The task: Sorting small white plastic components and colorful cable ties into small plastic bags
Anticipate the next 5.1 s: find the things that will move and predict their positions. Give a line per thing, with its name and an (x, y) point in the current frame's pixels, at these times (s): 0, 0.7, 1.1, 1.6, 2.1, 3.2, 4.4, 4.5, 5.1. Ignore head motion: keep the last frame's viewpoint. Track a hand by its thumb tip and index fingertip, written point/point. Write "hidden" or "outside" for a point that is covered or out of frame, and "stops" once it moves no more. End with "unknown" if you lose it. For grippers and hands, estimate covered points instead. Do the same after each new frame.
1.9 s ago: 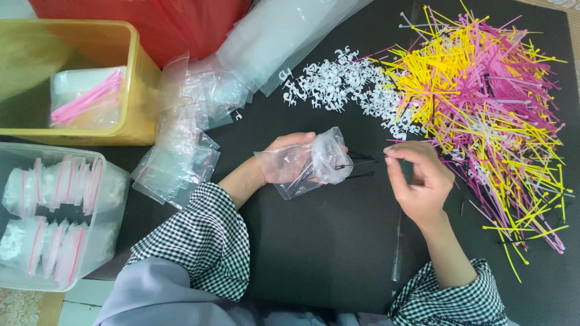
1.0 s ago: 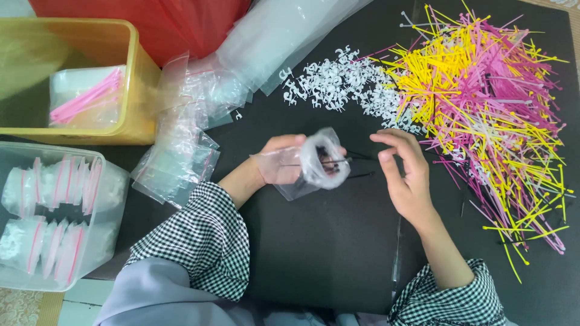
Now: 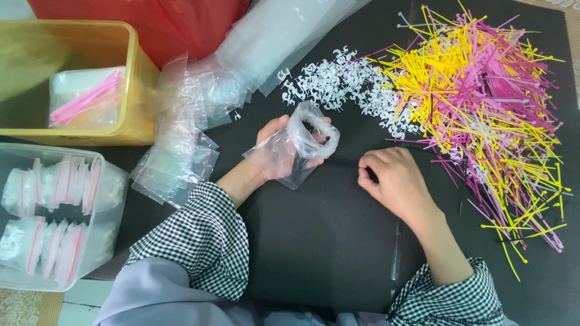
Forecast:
clear plastic bag: (292, 146) (309, 172) (310, 184) (312, 182) (310, 172) (348, 158) (360, 176) (357, 178) (353, 188)
black cable tie: (346, 164) (360, 172) (351, 170) (342, 173) (338, 170) hidden hidden hidden hidden
left hand: (288, 112)/(324, 120) (325, 148)/(344, 160) (328, 166)/(343, 178) (327, 159)/(344, 173) (319, 152)/(341, 157) (327, 173)/(348, 142) (330, 146)/(339, 151) (327, 145)/(337, 146) (315, 154)/(315, 165)
right hand: (360, 169)/(362, 169) (384, 176)/(376, 171) (360, 169)/(354, 150) (366, 166)/(358, 157) (358, 174)/(352, 163) (372, 155)/(369, 148) (368, 179)/(361, 139) (362, 187)/(353, 146) (368, 181)/(352, 179)

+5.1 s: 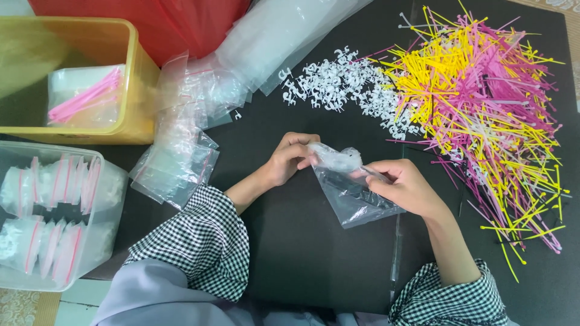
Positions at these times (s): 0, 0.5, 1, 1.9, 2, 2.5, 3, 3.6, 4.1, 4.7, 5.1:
clear plastic bag: (353, 187) (350, 195) (351, 161) (356, 154) (356, 152) (361, 167) (357, 176) (352, 162) (331, 182) (325, 215) (331, 210)
left hand: (316, 152)/(316, 164) (345, 170)/(353, 156) (313, 121)/(327, 109) (317, 138)/(327, 133) (321, 140)/(330, 138) (328, 152)/(337, 140) (330, 156)/(336, 148) (320, 135)/(326, 137) (335, 147)/(338, 148) (345, 183)/(346, 183) (347, 183)/(351, 186)
right hand: (369, 180)/(352, 179) (359, 189)/(356, 199) (372, 176)/(355, 159) (385, 151)/(369, 147) (387, 150)/(374, 143) (384, 161)/(381, 154) (369, 172)/(365, 174) (375, 164)/(369, 163) (374, 157)/(381, 138) (351, 170)/(351, 165) (383, 151)/(376, 167)

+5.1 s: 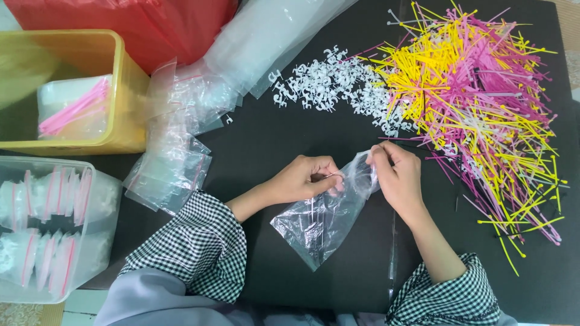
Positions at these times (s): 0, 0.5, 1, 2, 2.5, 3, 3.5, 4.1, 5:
clear plastic bag: (324, 209) (321, 214) (328, 206) (327, 177) (322, 179) (325, 178) (332, 183) (332, 177) (330, 188)
left hand: (339, 182)/(344, 184) (340, 183)/(344, 187) (337, 175)/(341, 181) (318, 153)/(322, 155) (336, 171)/(336, 149) (330, 173)/(333, 157) (331, 184)/(330, 173) (331, 185)/(328, 171) (330, 202)/(327, 185)
right hand: (375, 148)/(368, 165) (354, 164)/(359, 172) (382, 145)/(357, 145) (395, 146)/(394, 125) (355, 154)/(365, 140) (371, 156)/(386, 134) (413, 124)/(405, 126) (401, 139)/(392, 136) (455, 127)/(377, 132)

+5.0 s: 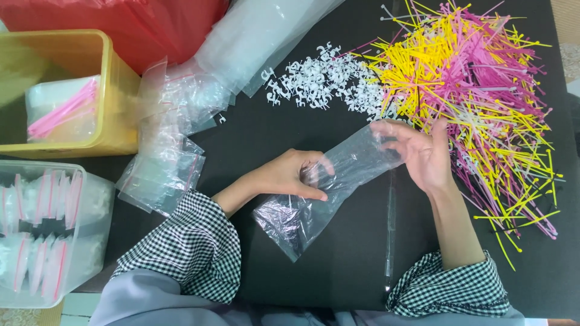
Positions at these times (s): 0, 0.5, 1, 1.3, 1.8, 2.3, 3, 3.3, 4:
clear plastic bag: (326, 186) (324, 189) (324, 194) (326, 194) (324, 195) (334, 169) (319, 167) (325, 172) (327, 176)
left hand: (326, 200)/(322, 182) (327, 205)/(313, 186) (324, 207)/(324, 184) (324, 205)/(329, 181) (324, 205)/(324, 186) (329, 176)/(325, 168) (300, 154)/(287, 122) (310, 218)/(300, 169) (314, 222)/(303, 169)
right hand: (450, 121)/(372, 128) (397, 131)/(376, 118) (414, 122)/(405, 119) (397, 132)/(395, 138) (436, 110)/(431, 123) (393, 129)/(387, 133) (388, 124)/(407, 105) (284, 219)/(273, 179) (337, 164)/(331, 135)

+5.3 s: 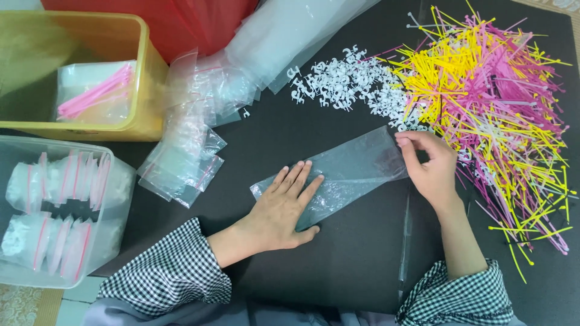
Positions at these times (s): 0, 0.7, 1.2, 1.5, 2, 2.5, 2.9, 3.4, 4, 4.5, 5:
clear plastic bag: (332, 179) (333, 169) (332, 166) (329, 167) (329, 166) (330, 168) (323, 186) (332, 161) (343, 171) (350, 177) (348, 189)
left hand: (315, 231)/(321, 180) (320, 209)/(324, 196) (318, 203)/(313, 203) (318, 211)/(310, 209) (313, 191)/(303, 152) (316, 191)/(306, 152) (300, 176)/(299, 153) (306, 168)/(313, 156) (335, 135)/(339, 129) (334, 133)/(334, 126) (344, 140)/(345, 128)
right hand: (402, 139)/(396, 135) (415, 153)/(408, 151) (428, 140)/(415, 135) (435, 131)/(426, 125) (309, 195)/(306, 159) (344, 160)/(348, 128) (353, 163)/(354, 154) (370, 158)/(373, 126) (366, 162)/(349, 148) (376, 148)/(374, 130) (386, 143)/(384, 148)

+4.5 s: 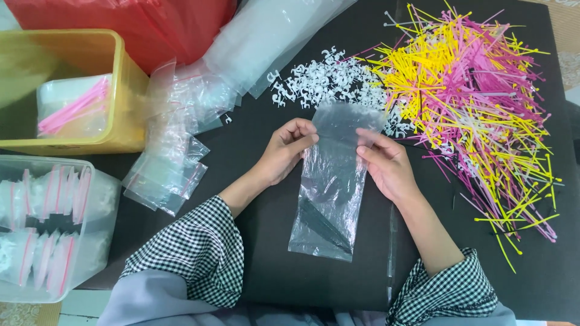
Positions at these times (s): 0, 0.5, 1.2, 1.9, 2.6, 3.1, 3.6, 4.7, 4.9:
clear plastic bag: (334, 181) (334, 193) (343, 183) (347, 179) (340, 186) (338, 184) (337, 178) (342, 185) (338, 181)
left hand: (316, 139)/(316, 132) (324, 146)/(327, 133) (323, 144)/(332, 137) (315, 141)/(325, 136) (312, 144)/(318, 138) (314, 131)/(322, 129) (316, 143)/(322, 137) (315, 151)/(325, 145) (309, 147)/(327, 134)
right hand: (359, 151)/(357, 133) (369, 145)/(368, 151) (363, 147)/(360, 136) (371, 140)/(369, 132) (372, 144)/(372, 140) (369, 147)/(374, 157) (385, 143)/(363, 117) (364, 155)/(362, 155) (364, 153)/(361, 155)

